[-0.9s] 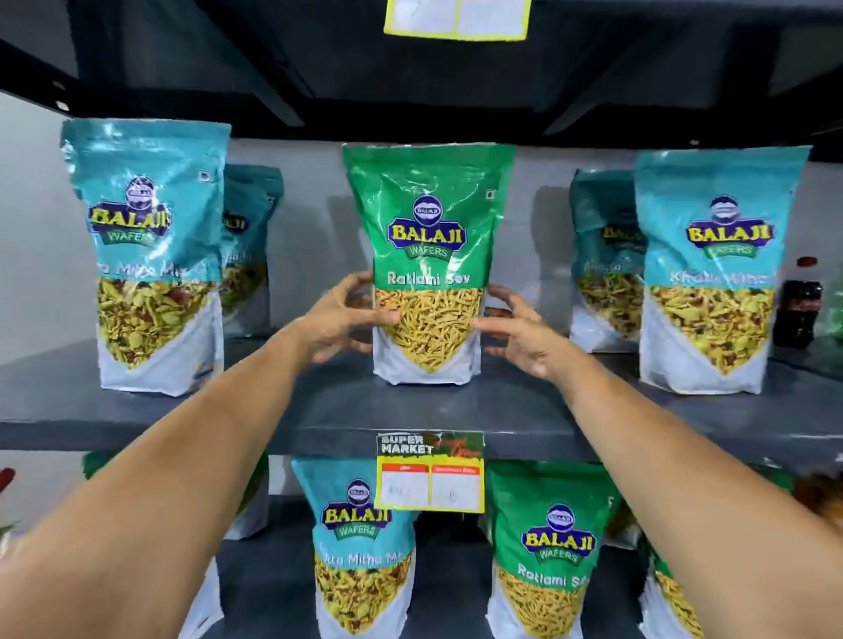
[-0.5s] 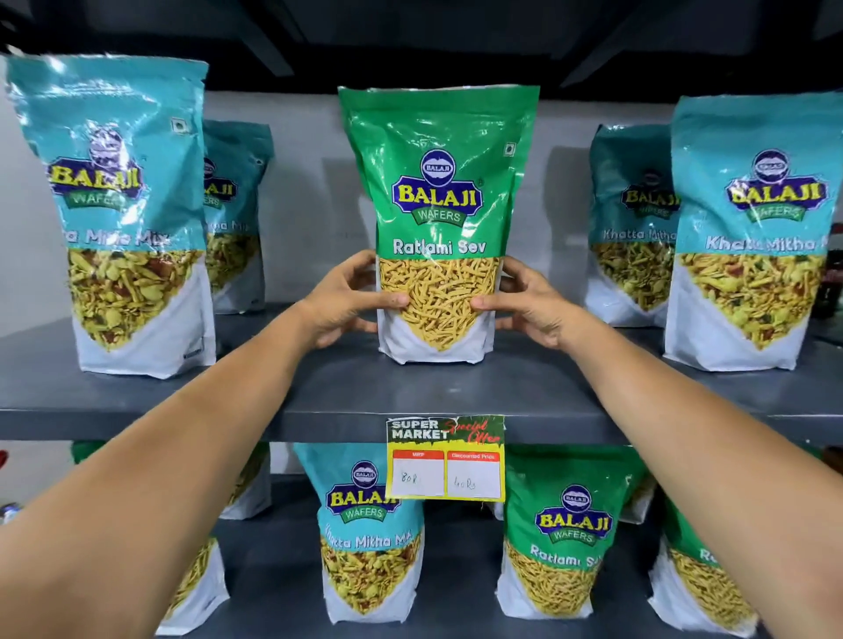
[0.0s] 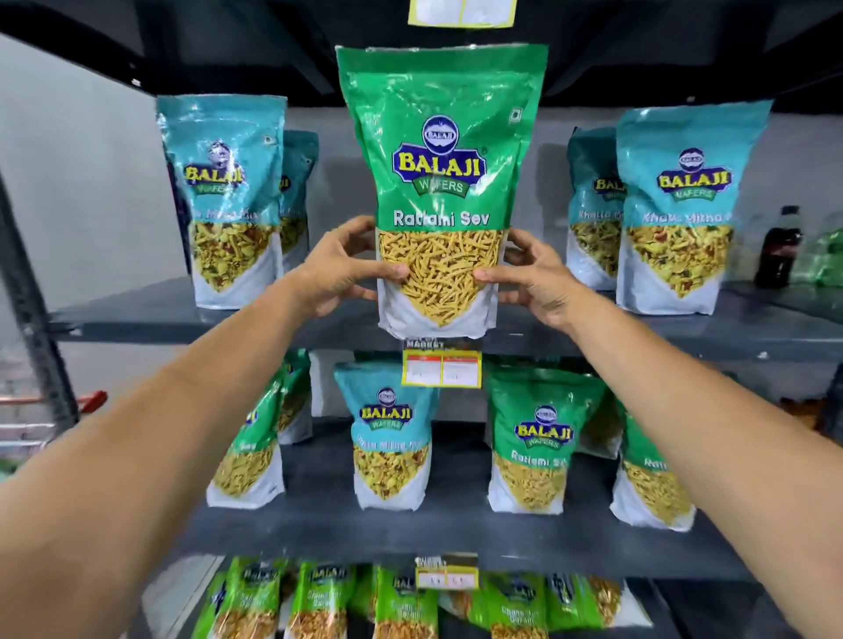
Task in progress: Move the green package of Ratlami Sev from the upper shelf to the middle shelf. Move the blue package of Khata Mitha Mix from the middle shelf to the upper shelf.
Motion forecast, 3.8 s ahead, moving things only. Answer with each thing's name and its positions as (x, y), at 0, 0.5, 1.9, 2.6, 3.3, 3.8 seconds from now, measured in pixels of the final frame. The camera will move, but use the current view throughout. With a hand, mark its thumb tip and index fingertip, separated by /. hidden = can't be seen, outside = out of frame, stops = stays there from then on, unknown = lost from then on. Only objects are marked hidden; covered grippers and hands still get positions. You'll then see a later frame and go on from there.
green Balaji Ratlami Sev package: (440, 192) (374, 400) (296, 454) stops
blue Balaji Khatta Mitha Mix package: (389, 435) hidden (387, 422) (412, 434) (448, 494) (501, 348)
left hand: (408, 280)/(402, 235) (339, 528)/(327, 441) (397, 479)/(357, 446) (409, 497)/(385, 458) (433, 589)/(400, 501) (488, 474)/(426, 378)
right hand: (476, 280)/(481, 237) (419, 519)/(436, 430) (401, 482)/(423, 456) (431, 499)/(437, 460) (486, 593)/(491, 522) (523, 464)/(533, 395)

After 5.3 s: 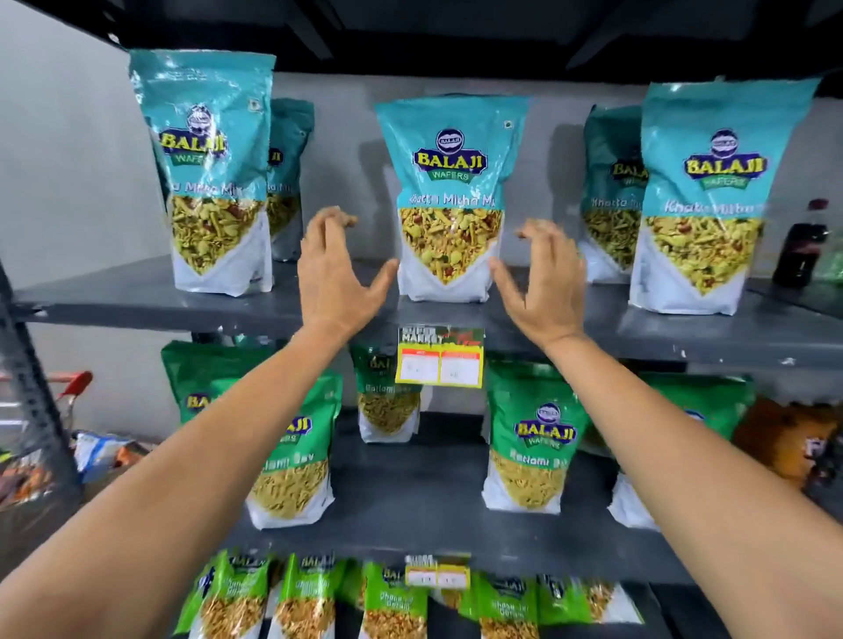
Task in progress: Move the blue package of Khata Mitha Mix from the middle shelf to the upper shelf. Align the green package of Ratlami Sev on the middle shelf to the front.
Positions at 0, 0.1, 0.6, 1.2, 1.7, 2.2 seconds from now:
green Balaji Ratlami Sev package: (292, 455) (292, 455) (292, 455) (286, 433) (364, 401) (385, 419)
left hand: (393, 261)/(353, 230) (380, 315)/(347, 280) (316, 519)/(275, 483) (277, 490)/(253, 454) (354, 452)/(334, 423) (373, 470)/(353, 440)
right hand: (494, 255)/(517, 238) (492, 314)/(513, 289) (434, 554)/(460, 504) (308, 493)/(336, 440) (375, 456)/(392, 420) (390, 479)/(418, 443)

